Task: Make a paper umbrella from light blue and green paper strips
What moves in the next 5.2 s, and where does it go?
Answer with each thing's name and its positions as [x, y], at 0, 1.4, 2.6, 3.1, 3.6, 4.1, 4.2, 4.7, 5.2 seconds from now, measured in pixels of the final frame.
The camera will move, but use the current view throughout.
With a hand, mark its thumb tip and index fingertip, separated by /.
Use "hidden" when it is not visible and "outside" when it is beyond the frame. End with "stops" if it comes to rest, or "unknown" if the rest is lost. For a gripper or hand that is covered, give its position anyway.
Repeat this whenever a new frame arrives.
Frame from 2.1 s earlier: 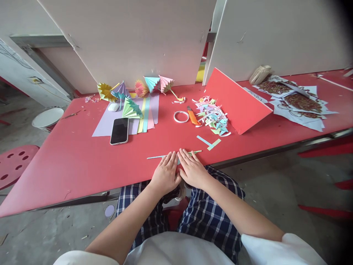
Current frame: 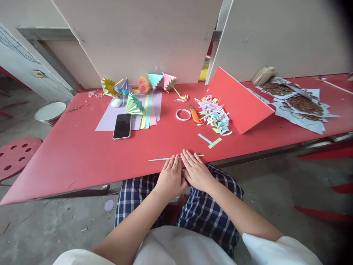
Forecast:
light blue and green rolled paper stick: [178, 158] [178, 162] [173, 140] [151, 113] [150, 115] [151, 115] [151, 115] [158, 118] [159, 119]
left hand: [183, 177]/[181, 159] [173, 162]/[175, 165] [174, 139]/[175, 139] [153, 114]/[153, 116] [152, 115]/[152, 114] [153, 115]/[153, 115] [153, 115]/[154, 115] [159, 119]/[159, 119] [161, 121]/[161, 120]
right hand: [185, 170]/[181, 155] [189, 178]/[182, 163] [179, 121]/[174, 126] [156, 126]/[158, 133] [161, 122]/[157, 131] [155, 131]/[155, 137] [155, 132]/[156, 138] [159, 126]/[163, 128] [160, 123]/[159, 126]

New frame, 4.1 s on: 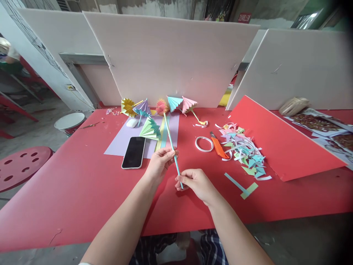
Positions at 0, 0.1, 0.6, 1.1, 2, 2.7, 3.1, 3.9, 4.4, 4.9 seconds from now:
light blue and green rolled paper stick: [173, 151] [174, 151] [182, 156] [184, 158] [184, 157] [182, 155] [183, 156] [184, 155] [184, 158] [184, 158]
left hand: [176, 152]/[175, 150] [177, 152]/[176, 149] [185, 158]/[183, 156] [187, 161]/[186, 159] [187, 160]/[186, 158] [185, 158]/[184, 152] [187, 158]/[185, 154] [188, 161]/[187, 158] stops
right hand: [178, 176]/[176, 180] [178, 177]/[176, 181] [184, 167]/[186, 169] [185, 165]/[182, 165] [189, 165]/[186, 168] [186, 167]/[185, 170] [186, 167]/[185, 171] [187, 166]/[188, 171] [192, 165]/[189, 169] [208, 153]/[207, 146]

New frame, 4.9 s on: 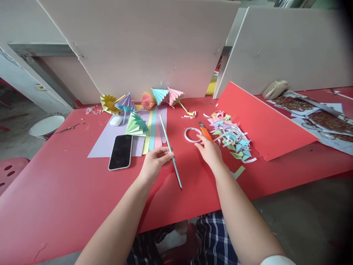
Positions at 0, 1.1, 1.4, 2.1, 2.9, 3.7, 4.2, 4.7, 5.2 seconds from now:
light blue and green rolled paper stick: [171, 152] [167, 154] [165, 152] [161, 148] [170, 169] [174, 150] [170, 149] [166, 148] [170, 150]
thin white tape roll: [193, 135] [182, 151] [178, 148] [174, 146] [169, 147] [173, 151] [177, 165] stops
left hand: [174, 154]/[172, 151] [174, 163]/[171, 160] [174, 163]/[173, 158] [174, 162]/[172, 158] [176, 165]/[182, 161] [180, 159]/[181, 155] [175, 154]/[173, 151] stops
right hand: [197, 144]/[196, 137] [196, 150]/[191, 145] [190, 149]/[184, 145] [188, 148]/[185, 144] [187, 153]/[185, 154] [195, 143]/[192, 143] [183, 154]/[181, 154] [179, 157]/[176, 159] [181, 154]/[180, 158]

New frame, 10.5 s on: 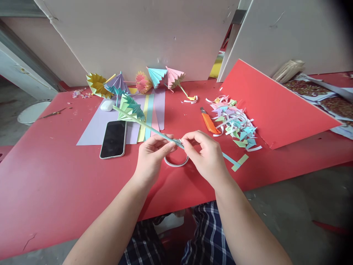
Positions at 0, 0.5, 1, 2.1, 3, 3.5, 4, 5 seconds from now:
left hand: [175, 145]/[173, 139] [178, 147]/[175, 142] [174, 143]/[171, 138] [178, 146]/[175, 142] [170, 140]/[167, 138] [165, 136]/[162, 134] [165, 136]/[161, 133] [166, 139]/[161, 137]
right hand: [185, 141]/[181, 143] [183, 142]/[181, 147] [188, 142]/[182, 142] [187, 144]/[181, 146] [207, 132]/[204, 130] [183, 144]/[180, 137] [179, 147]/[174, 150] [172, 153]/[168, 159]

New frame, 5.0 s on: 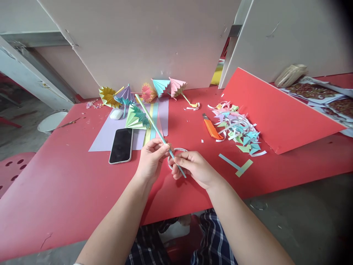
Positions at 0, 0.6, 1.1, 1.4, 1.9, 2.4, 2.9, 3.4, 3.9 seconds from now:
light blue and green rolled paper stick: [163, 140] [165, 141] [169, 143] [189, 154] [196, 169] [193, 166] [193, 157] [189, 152] [208, 138]
left hand: [169, 145]/[164, 143] [172, 146]/[168, 145] [176, 150]/[170, 150] [191, 165]/[184, 164] [198, 178]/[191, 175] [196, 171]/[193, 171] [194, 162]/[192, 169] [189, 158]/[188, 166] [189, 157]/[192, 163]
right hand: [175, 158]/[171, 164] [173, 159]/[172, 164] [180, 152]/[176, 155] [188, 144]/[186, 143] [222, 129]/[220, 131] [225, 127]/[215, 131] [201, 136]/[200, 143] [192, 142]/[187, 144] [210, 131]/[205, 134]

